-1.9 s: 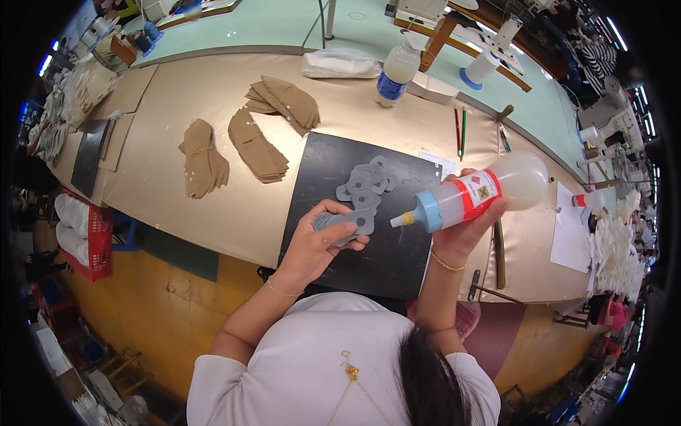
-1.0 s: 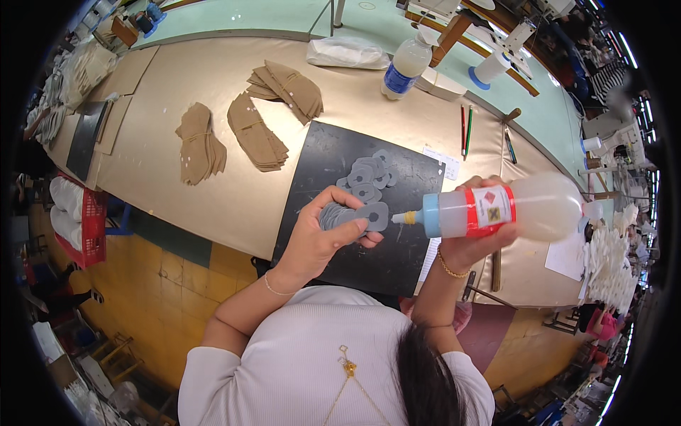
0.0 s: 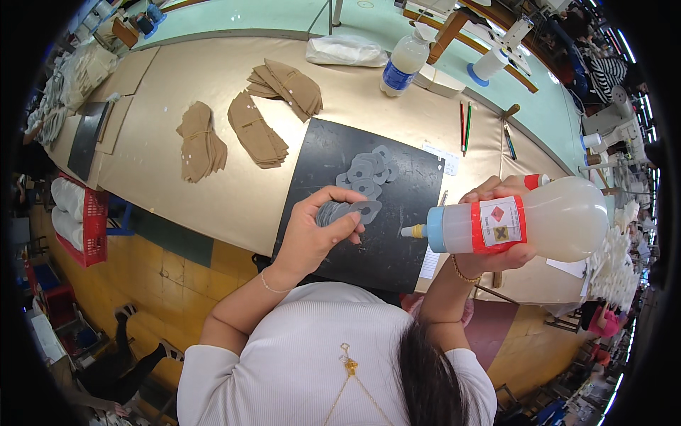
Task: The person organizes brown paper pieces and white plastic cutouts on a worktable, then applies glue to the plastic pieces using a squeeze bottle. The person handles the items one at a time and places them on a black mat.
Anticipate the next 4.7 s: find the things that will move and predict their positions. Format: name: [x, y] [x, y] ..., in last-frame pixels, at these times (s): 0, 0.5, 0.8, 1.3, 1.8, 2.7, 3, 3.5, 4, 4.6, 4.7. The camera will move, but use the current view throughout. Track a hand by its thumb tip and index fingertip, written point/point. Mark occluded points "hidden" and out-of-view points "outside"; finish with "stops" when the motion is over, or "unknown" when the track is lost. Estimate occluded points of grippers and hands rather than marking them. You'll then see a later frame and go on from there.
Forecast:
large squeeze glue bottle with blue cap and red label: [511, 222] [501, 234] [488, 251] [496, 252] [516, 246] [494, 213] [481, 222] [505, 224] [473, 244] [478, 238] [475, 235]
stack of gray plastic cutouts: [338, 214] [342, 219] [346, 217] [349, 214] [353, 103] [348, 180] [349, 182] [349, 184] [355, 189] stops
gray plastic cutout with hole: [367, 211] [371, 220] [375, 221] [385, 224] [367, 111] [373, 107] stops
left hand: [357, 217]/[354, 201] [363, 222]/[360, 212] [372, 224]/[358, 209] [375, 224]/[362, 209] [365, 108]/[361, 101] [368, 182]/[362, 174] [375, 189]/[368, 176] [372, 185]/[371, 178] [381, 193]/[376, 190] stops
right hand: [538, 269]/[493, 183] [492, 286]/[476, 189] [450, 307]/[465, 197] [447, 296]/[485, 205] [503, 287]/[508, 211] [468, 241]/[477, 172] [437, 247]/[467, 178] [475, 262]/[494, 181] [417, 288]/[457, 193] [418, 266]/[465, 188] [417, 265]/[459, 184]

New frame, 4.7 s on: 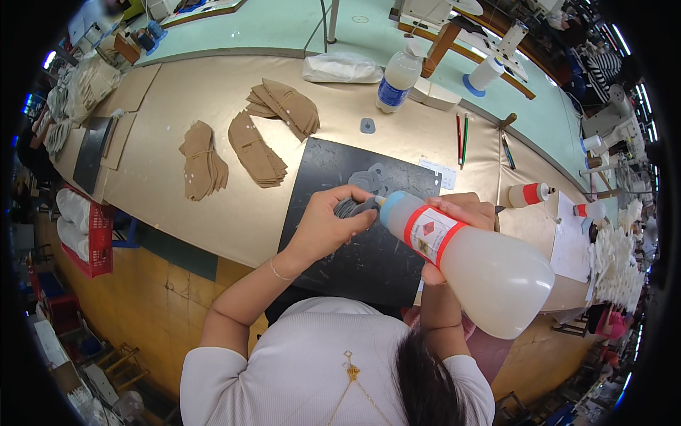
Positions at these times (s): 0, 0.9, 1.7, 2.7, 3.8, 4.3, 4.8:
large squeeze glue bottle with blue cap and red label: [464, 253] [496, 236] [481, 248] [499, 258] [472, 253] [502, 241] [518, 249]
stack of gray plastic cutouts: [350, 208] [323, 129] [348, 203] [341, 212] [347, 211] [355, 190] [384, 125]
gray plastic cutout with hole: [369, 204] [350, 129] stops
gray plastic cutout with hole: hidden hidden [375, 205] [368, 211] [366, 209] [383, 203] [399, 143]
left hand: [375, 215]/[372, 207] [337, 123]/[337, 120] [374, 206]/[374, 197] [367, 218]/[360, 208] [374, 217]/[363, 208] [378, 197]/[368, 188] [397, 134]/[393, 125]
right hand: [407, 284]/[449, 204] [463, 261]/[488, 197] [440, 280]/[471, 202] [465, 298]/[490, 211] [421, 293]/[450, 206] [472, 271]/[493, 200] [500, 274]/[511, 212]

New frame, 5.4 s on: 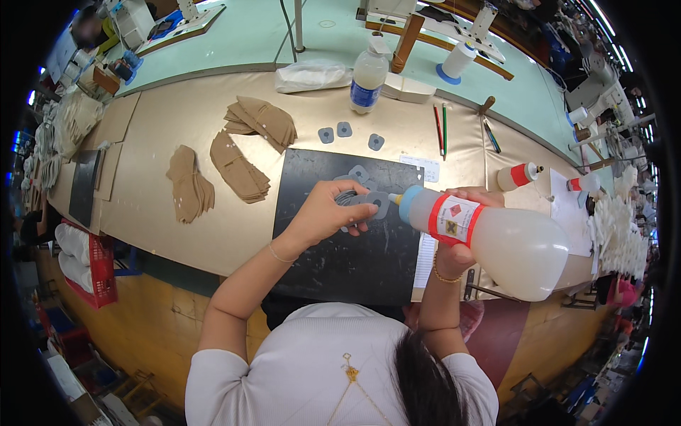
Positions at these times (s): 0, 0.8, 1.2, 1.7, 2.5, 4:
large squeeze glue bottle with blue cap and red label: [481, 229] [484, 242] [465, 246] [482, 238] [489, 229] [465, 240]
stack of gray plastic cutouts: [352, 199] [347, 196] [350, 196] [374, 152] [347, 187] [351, 197]
gray plastic cutout with hole: [377, 203] [373, 203] [377, 198] [393, 154] [404, 148] [404, 148]
left hand: [374, 209]/[370, 202] [370, 199]/[368, 199] [376, 197]/[369, 197] [388, 155]/[383, 152] [368, 188]/[366, 180] [376, 198]/[371, 194]
right hand: [449, 259]/[470, 190] [451, 273]/[473, 199] [425, 271]/[449, 206] [470, 261]/[471, 209] [472, 255]/[474, 198] [434, 265]/[450, 204]

